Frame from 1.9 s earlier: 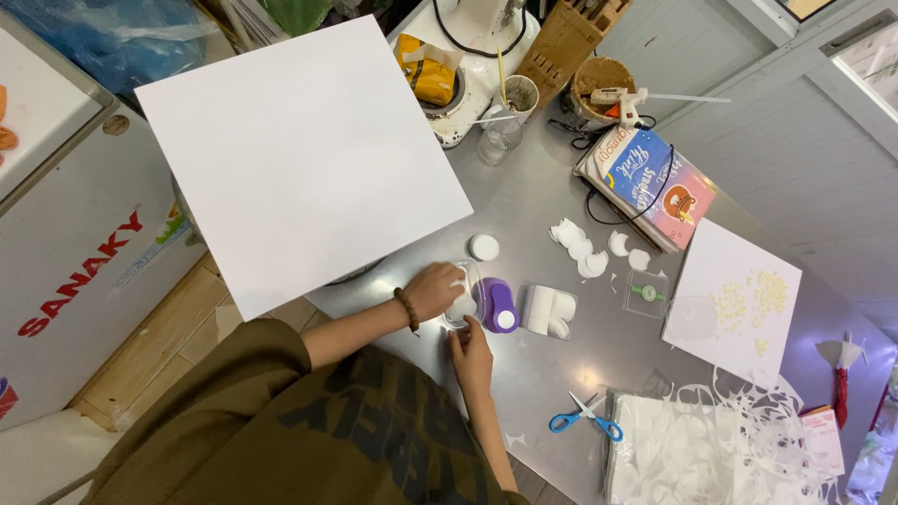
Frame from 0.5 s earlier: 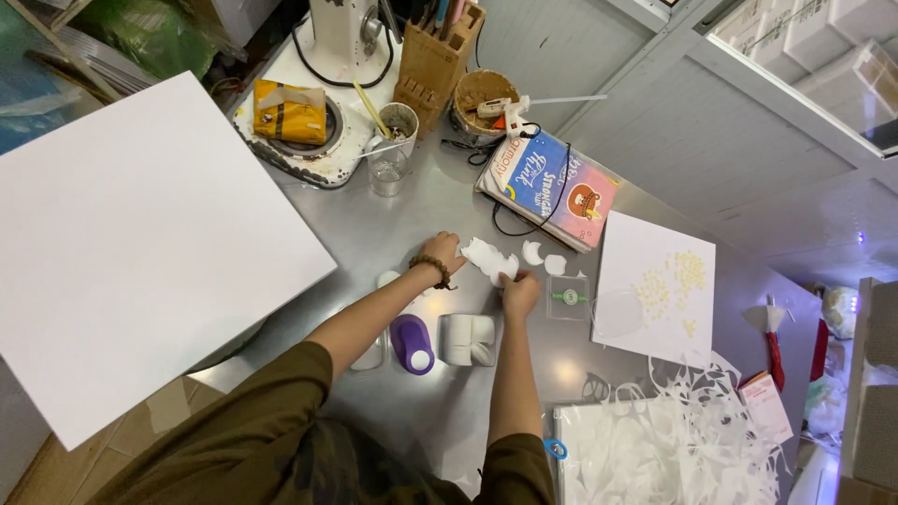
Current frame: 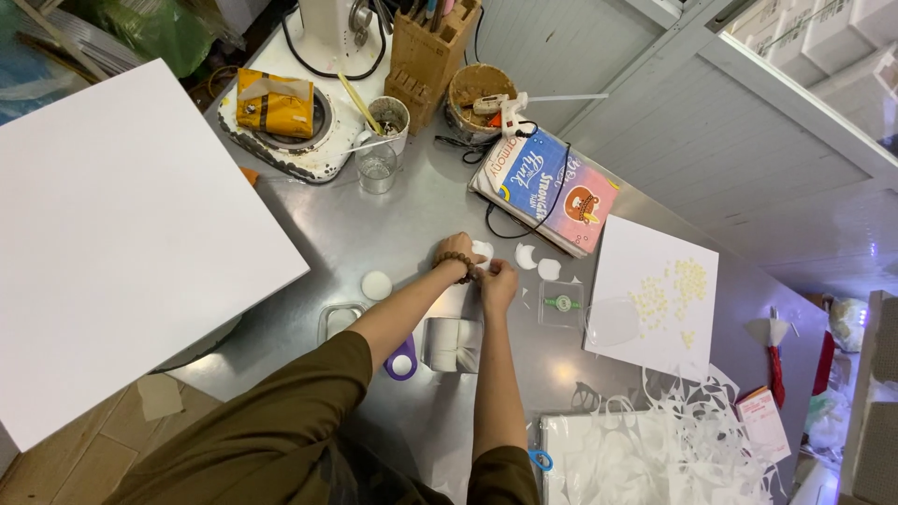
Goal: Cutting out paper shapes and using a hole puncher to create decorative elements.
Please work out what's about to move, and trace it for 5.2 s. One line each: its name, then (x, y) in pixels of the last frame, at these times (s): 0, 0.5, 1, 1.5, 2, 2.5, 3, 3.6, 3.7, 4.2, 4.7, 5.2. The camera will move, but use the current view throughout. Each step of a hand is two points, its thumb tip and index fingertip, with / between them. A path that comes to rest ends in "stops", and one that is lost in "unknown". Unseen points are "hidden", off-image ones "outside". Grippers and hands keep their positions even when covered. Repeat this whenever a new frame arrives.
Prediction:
bunch of white paper circles: (481, 254) (485, 247) (479, 241) (480, 245) (487, 352) (467, 394) (474, 445) (475, 446) (476, 446) (484, 441) (477, 445) (480, 451)
left hand: (485, 260)/(466, 251) (481, 254)/(472, 245) (484, 260)/(467, 239) (482, 249)/(470, 226) (485, 355)/(494, 329) (474, 420)/(479, 405) (470, 444)/(459, 433) (464, 443)/(485, 429) (463, 446)/(478, 437) (465, 442)/(476, 434) (466, 465)/(485, 443) (466, 467)/(480, 444)
right hand: (477, 268)/(492, 263) (481, 264)/(488, 257) (484, 258)/(486, 250) (479, 262)/(483, 252) (510, 337)/(491, 318) (498, 371)/(480, 359) (507, 386)/(488, 387) (506, 396)/(482, 387) (507, 396)/(484, 390) (507, 393)/(492, 398) stops

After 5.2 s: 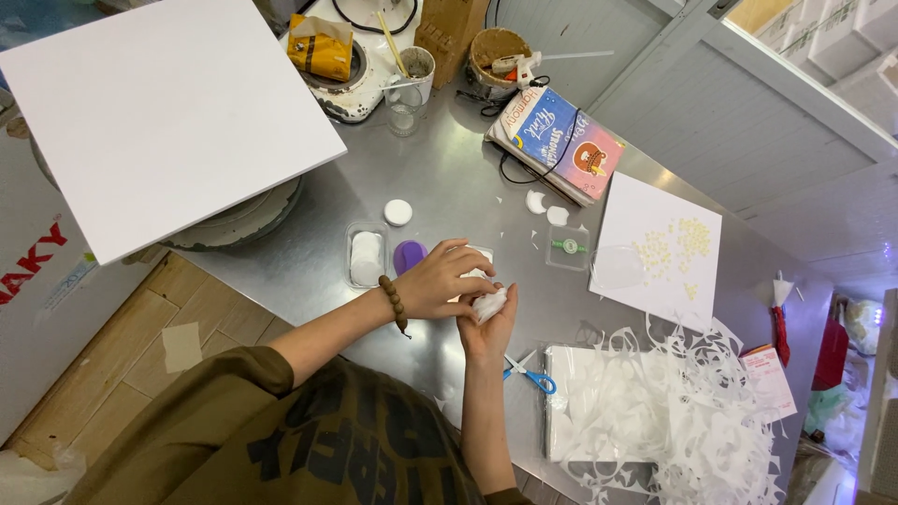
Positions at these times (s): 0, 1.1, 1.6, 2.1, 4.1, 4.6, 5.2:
bunch of white paper circles: (488, 304) (427, 346) (426, 349) (383, 350) stops
small notepad with pink cover: (768, 383) (768, 383) (768, 383) (768, 383) hidden (632, 388) (467, 360)
left hand: (476, 313)/(489, 293) (428, 352)/(426, 337) (421, 342)/(425, 337) (436, 458)/(480, 431) (573, 415)/(584, 409) (580, 485)/(619, 483) (403, 378)/(398, 377)
right hand: (516, 286)/(499, 288) (529, 379)/(521, 371) (494, 374)/(490, 368) (465, 431)/(473, 402) unknown

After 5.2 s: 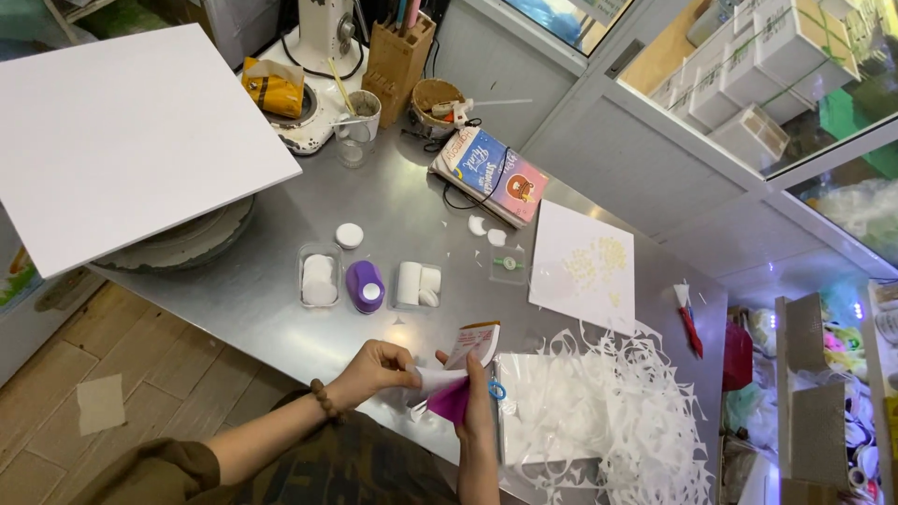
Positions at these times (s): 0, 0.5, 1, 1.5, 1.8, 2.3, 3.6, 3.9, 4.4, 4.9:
small notepad with pink cover: (464, 372) (613, 441) (698, 450) (687, 416) stops
white notepad sheet: (438, 382) (436, 301) (552, 364) (608, 341) (528, 310) (415, 259) (430, 295) (399, 285) (394, 290) (389, 302)
left hand: (418, 380)/(412, 379) (422, 286)/(422, 290) (540, 349)/(529, 333) (577, 360)/(581, 310) (506, 316)/(499, 299) (371, 244)/(352, 253) (355, 244)/(356, 245) (395, 264)/(399, 264) (398, 271)/(399, 270) (398, 270)/(399, 274)
right hand: (476, 355)/(465, 346) (663, 442)/(626, 395) (690, 422)/(725, 438) (648, 373)/(668, 312) (546, 332)/(561, 300) (455, 274)/(465, 253) (485, 285)/(488, 281) (430, 290)/(445, 260) (424, 300)/(414, 299) (422, 286)/(424, 286)

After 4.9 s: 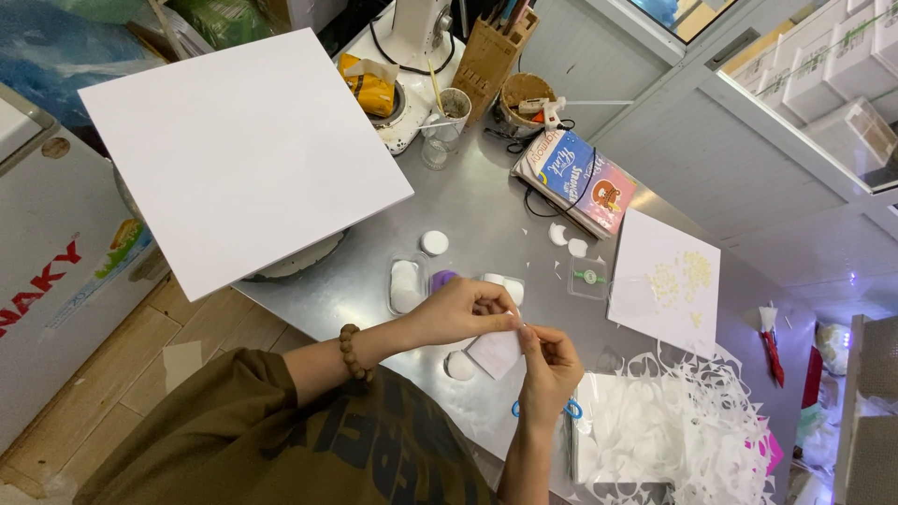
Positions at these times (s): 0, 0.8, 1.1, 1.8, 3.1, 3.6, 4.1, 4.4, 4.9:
white notepad sheet: (497, 349) (531, 330) (491, 357) (481, 300) (467, 319) (400, 353) (395, 351) (417, 332) (423, 278)
left hand: (515, 324)/(511, 325) (507, 308)/(502, 303) (507, 352)/(488, 348) (488, 293)/(489, 277) (427, 318)/(396, 279) (395, 283)/(398, 282) (406, 295)/(402, 281) (398, 311)/(412, 293) (412, 351)/(416, 317)
right hand: (527, 330)/(527, 329) (565, 328)/(563, 333) (527, 331)/(524, 322) (480, 310)/(509, 278) (481, 318)/(489, 314) (406, 341)/(412, 304) (399, 342)/(408, 308) (411, 335)/(418, 320) (434, 280)/(429, 271)

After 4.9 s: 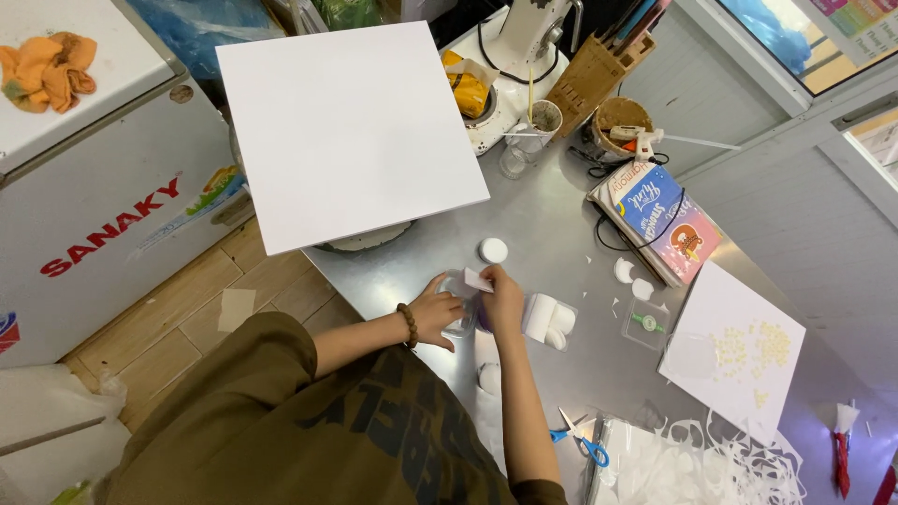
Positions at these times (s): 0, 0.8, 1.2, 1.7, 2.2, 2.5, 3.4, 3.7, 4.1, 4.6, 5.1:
bunch of white paper circles: (490, 377) (490, 377) (490, 377) (490, 377) (490, 377) (490, 377) (483, 372) (499, 326) (460, 280) (470, 269) hidden
white notepad sheet: (478, 281) (455, 287) (456, 286) (460, 285) (463, 283) (465, 282) (465, 282) (465, 282) hidden hidden hidden
left hand: (450, 349)/(462, 316) (445, 340)/(458, 311) (451, 340)/(455, 298) (442, 338)/(461, 268) (439, 337)/(466, 269) (440, 336)/(464, 288) (447, 334)/(463, 293) (447, 335)/(461, 296) (443, 334)/(457, 297) (459, 281)/(467, 265) (475, 276)/(485, 252)
right hand: (489, 285)/(486, 276) (463, 304)/(461, 291) (464, 291)/(463, 281) (445, 302)/(458, 278) (466, 300)/(466, 278) (499, 321)/(495, 311) (477, 372)/(488, 363) (493, 332)/(504, 322) (462, 288)/(462, 270) (483, 273)/(484, 266) (473, 331)/(480, 323)

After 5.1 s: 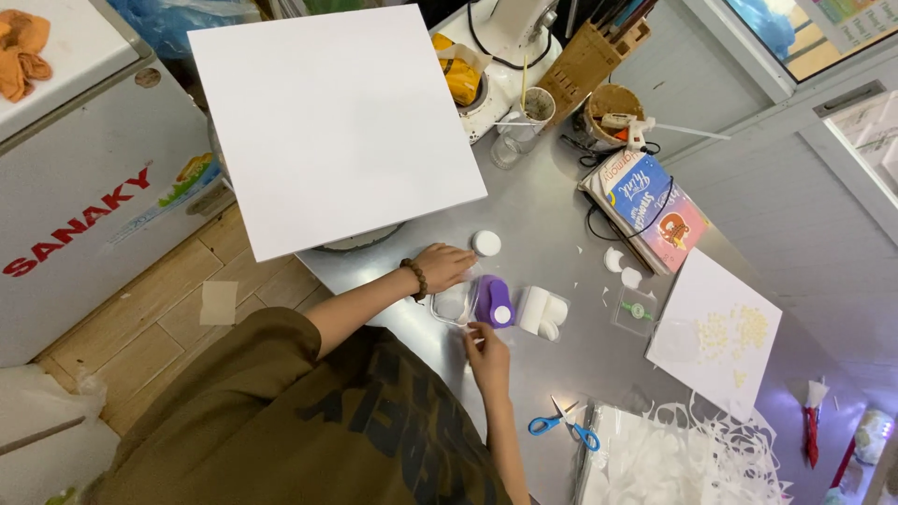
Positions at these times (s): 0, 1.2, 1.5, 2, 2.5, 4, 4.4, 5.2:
bunch of white paper circles: hidden (463, 290) (463, 296) (462, 296) hidden (522, 242) (553, 194) (550, 186)
clear plastic tray of paper circles: (452, 297) (447, 315) (444, 319) (446, 322) (445, 324) (512, 265) (541, 212) (535, 203)
left hand: (466, 274)/(475, 250) (454, 299)/(457, 291) (454, 300)/(454, 291) (453, 305)/(451, 296) (451, 301)/(450, 296) (439, 265)/(438, 252) (445, 289)/(445, 271) (484, 248)/(497, 241)
right hand: (466, 332)/(473, 323) (465, 299)/(469, 295) (462, 304)/(468, 299) (464, 308)/(467, 304) (457, 304)/(460, 306) (527, 290)/(523, 287) (549, 229)/(546, 231) (567, 375)/(564, 368)

